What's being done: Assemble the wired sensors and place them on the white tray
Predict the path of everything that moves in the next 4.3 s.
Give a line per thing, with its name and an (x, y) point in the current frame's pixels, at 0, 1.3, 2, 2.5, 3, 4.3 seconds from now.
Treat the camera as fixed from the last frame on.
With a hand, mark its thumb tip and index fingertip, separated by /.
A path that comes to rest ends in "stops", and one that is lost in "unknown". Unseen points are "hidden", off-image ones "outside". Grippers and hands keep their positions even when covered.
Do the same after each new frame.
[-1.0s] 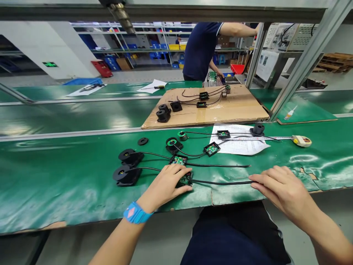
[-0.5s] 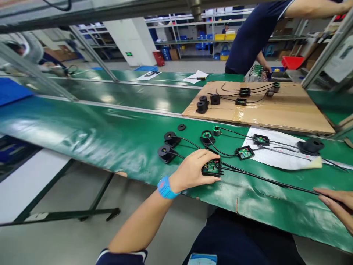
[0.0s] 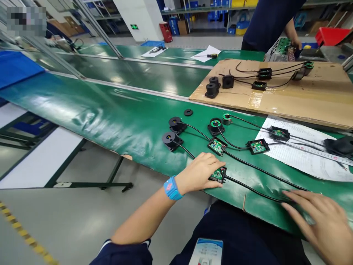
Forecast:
left hand: (224, 189)/(226, 165) (214, 181)/(212, 180) (216, 185)/(219, 175) (216, 183)/(215, 176) (216, 183)/(215, 177) (214, 182)/(216, 173)
right hand: (288, 209)/(285, 195) (227, 181)/(224, 179) (228, 183)/(225, 178) (225, 181)/(220, 170) (230, 183)/(217, 173) (230, 184)/(223, 185)

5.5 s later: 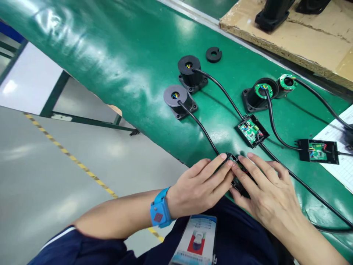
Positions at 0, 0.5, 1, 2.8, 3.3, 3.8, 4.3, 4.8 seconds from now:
black wired sensor with circuit box: (236, 172) (240, 175) (237, 170) (247, 176) (254, 177) (253, 182) (252, 183) (253, 175)
left hand: (229, 184)/(232, 173) (238, 190)/(234, 175) (237, 189)/(234, 175) (242, 196)/(253, 179) (261, 192)/(249, 188) (268, 199)/(247, 189) (262, 204)/(250, 190) (263, 214)/(269, 182)
right hand: (233, 182)/(231, 164) (249, 194)/(252, 180) (247, 191)/(240, 178) unknown

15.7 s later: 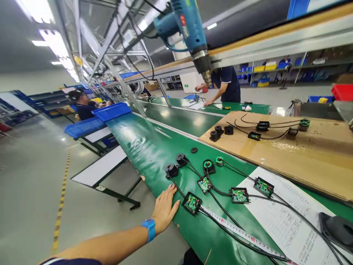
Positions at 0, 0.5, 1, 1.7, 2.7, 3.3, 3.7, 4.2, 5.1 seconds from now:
yellow tape measure: (259, 244) (259, 244) (259, 244) (225, 214) (223, 211) (232, 218) (232, 219) (228, 217) (266, 246)
left hand: (177, 199)/(178, 188) (178, 197)/(178, 187) (186, 209)/(187, 199) (189, 210)/(188, 210) (189, 209)/(188, 210) (189, 212)/(192, 205) (189, 211)/(193, 205) (187, 209)/(194, 203) (190, 217)/(194, 200)

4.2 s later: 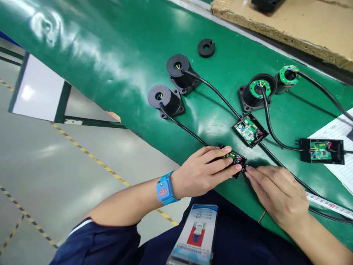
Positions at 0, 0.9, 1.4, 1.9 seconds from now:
black wired sensor with circuit box: (235, 162) (227, 160) (232, 162) (246, 174)
yellow tape measure: (328, 206) (351, 215) outside outside
left hand: (228, 173)/(240, 168) (236, 183)/(241, 164) (243, 178)/(244, 162) (236, 178)/(236, 167)
right hand: (251, 175)/(249, 169) (306, 212)/(318, 204) (297, 203)/(297, 192) outside/(348, 233)

